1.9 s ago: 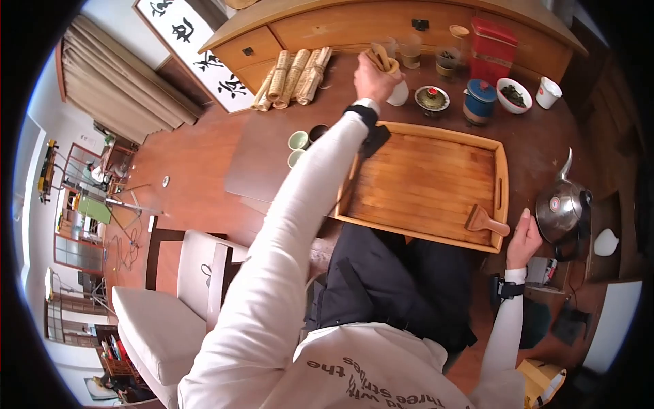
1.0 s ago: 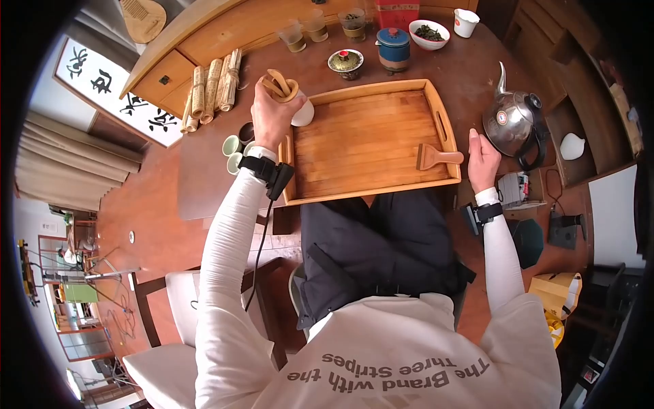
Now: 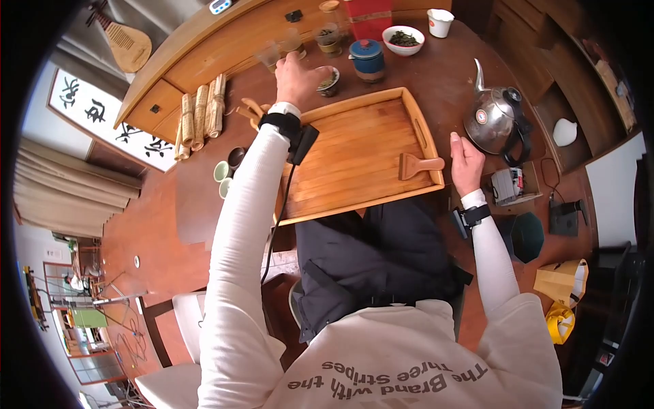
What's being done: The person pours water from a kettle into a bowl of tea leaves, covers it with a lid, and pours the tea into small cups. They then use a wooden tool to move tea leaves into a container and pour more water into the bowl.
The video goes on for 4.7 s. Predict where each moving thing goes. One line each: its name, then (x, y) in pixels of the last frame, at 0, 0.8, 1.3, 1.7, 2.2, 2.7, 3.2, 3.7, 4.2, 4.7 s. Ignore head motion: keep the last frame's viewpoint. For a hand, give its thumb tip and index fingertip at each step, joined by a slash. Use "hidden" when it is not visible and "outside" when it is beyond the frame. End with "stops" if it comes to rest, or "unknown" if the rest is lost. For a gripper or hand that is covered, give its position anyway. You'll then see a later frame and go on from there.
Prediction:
lidded tea bowl with red knob: (328, 80) (328, 77) (331, 108) (327, 113) stops
blue lidded tea canister: (367, 59) (367, 59) (367, 59) (367, 59) (369, 63) (382, 56) (396, 97) stops
left hand: (332, 70)/(297, 52) (341, 84)/(314, 58) (344, 120)/(320, 90) (361, 101)/(331, 62) (383, 61)/(358, 32) (398, 61)/(377, 23) (408, 106)/(385, 63) (305, 135)/(293, 120) (225, 183)/(228, 161) (225, 183)/(239, 168)

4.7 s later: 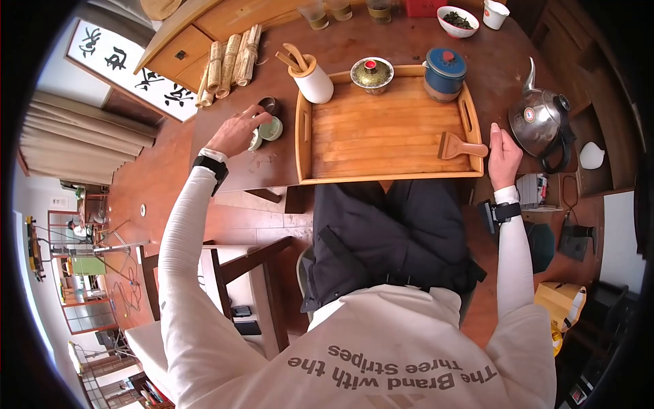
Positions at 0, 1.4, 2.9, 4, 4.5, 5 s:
pale green teacup: (270, 129) (346, 137) (403, 134) stops
pale green teacup: (253, 140) (315, 160) (377, 150) stops
dark brown teacup: (268, 106) (334, 101) (389, 108) stops
left hand: (249, 133)/(267, 119) (310, 144)/(331, 133) (311, 187)/(307, 167) (263, 82)/(274, 82) (297, 93)/(297, 95) (305, 108)/(294, 100)
right hand: (493, 126)/(495, 142) (492, 126)/(494, 141) (470, 182)/(482, 166) (516, 64)/(517, 86) (482, 79)/(489, 97) (467, 87)/(468, 98)

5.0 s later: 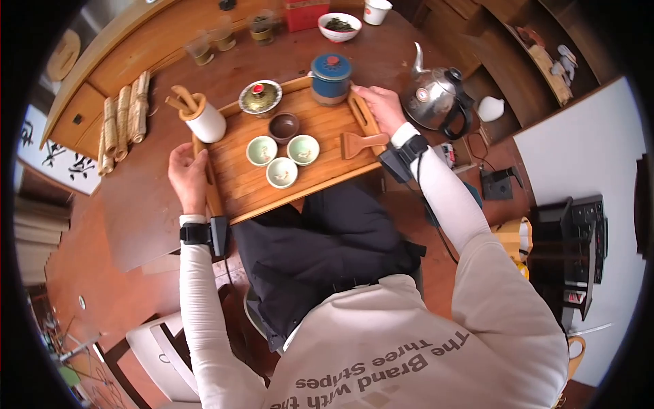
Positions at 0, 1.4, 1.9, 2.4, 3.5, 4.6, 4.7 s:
steel kettle: (434, 98) (432, 98) (443, 69) (372, 119) (331, 119) (296, 155) (298, 156)
right hand: (356, 87)/(359, 97) (467, 103)/(460, 121) (513, 66)/(501, 89) (422, 62)/(433, 86) (350, 66)/(386, 77) (327, 93)/(360, 102) (331, 96)/(364, 103)

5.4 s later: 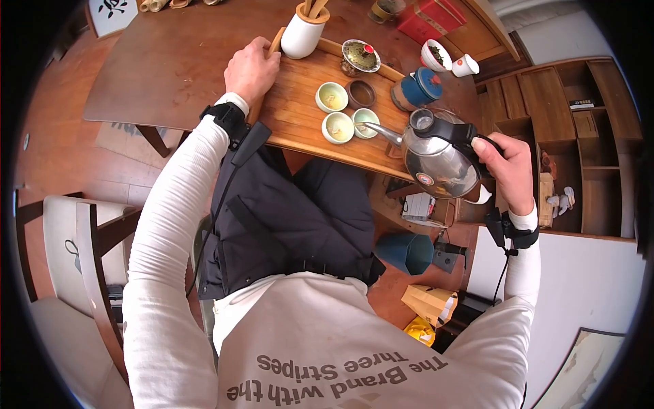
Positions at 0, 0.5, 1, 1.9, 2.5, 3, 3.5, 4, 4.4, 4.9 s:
steel kettle: (441, 156) (447, 142) (475, 137) (485, 153) (476, 149) stops
wooden tea tongs: hidden hidden hidden hidden hidden outside outside outside outside (417, 109)
right hand: (473, 143)/(474, 154) (479, 128)/(480, 143) (533, 141)/(520, 159) (503, 175)/(493, 176) (500, 184)/(489, 179) (421, 66)/(417, 64) outside outside outside (406, 115)/(404, 111)

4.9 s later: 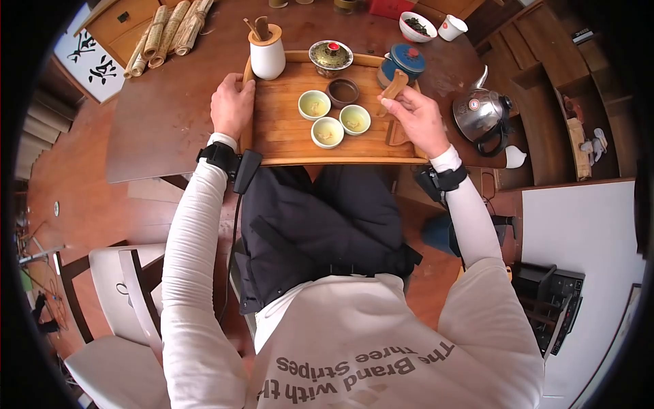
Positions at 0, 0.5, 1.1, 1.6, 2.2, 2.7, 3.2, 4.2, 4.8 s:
wooden tea tongs: (392, 91) (395, 92) (397, 97) (392, 110) (377, 123) (370, 129) (368, 130) (371, 127) (359, 95)
pale green teacup: (355, 120) (355, 120) (355, 120) (355, 120) (355, 120) (355, 120) (354, 120) (355, 116) (337, 85)
right hand: (388, 99)/(387, 96) (412, 110)/(402, 95) (415, 115)/(402, 110) (406, 123)/(412, 131) (403, 129)/(400, 123) (401, 135)/(392, 127) (400, 135)/(381, 122) (404, 127)/(388, 120) (377, 103)/(372, 93)

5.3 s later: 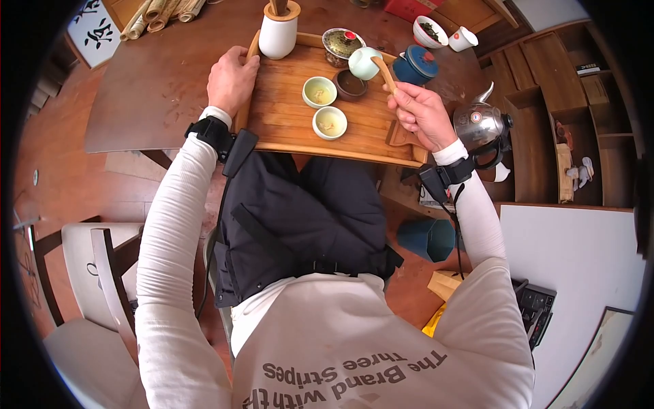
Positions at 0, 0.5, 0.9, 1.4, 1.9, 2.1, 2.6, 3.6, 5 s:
wooden tea tongs: (386, 75) (390, 121) (382, 126) (358, 131) (349, 135) (346, 135) (356, 108) (409, 65) (333, 103)
pale green teacup: (365, 63) (372, 106) (367, 113) stops
pale green teacup: (329, 123) (329, 123) (329, 123) (329, 123) (330, 123) (330, 123) (337, 96) (384, 50) (336, 121)
right hand: (397, 93)/(383, 87) (410, 129)/(405, 115) (409, 134)/(401, 125) (384, 138)/(375, 125) (378, 137)/(366, 127) (376, 137)/(362, 126) (386, 115)/(377, 105) (419, 81)/(404, 74) (356, 106)/(350, 96)

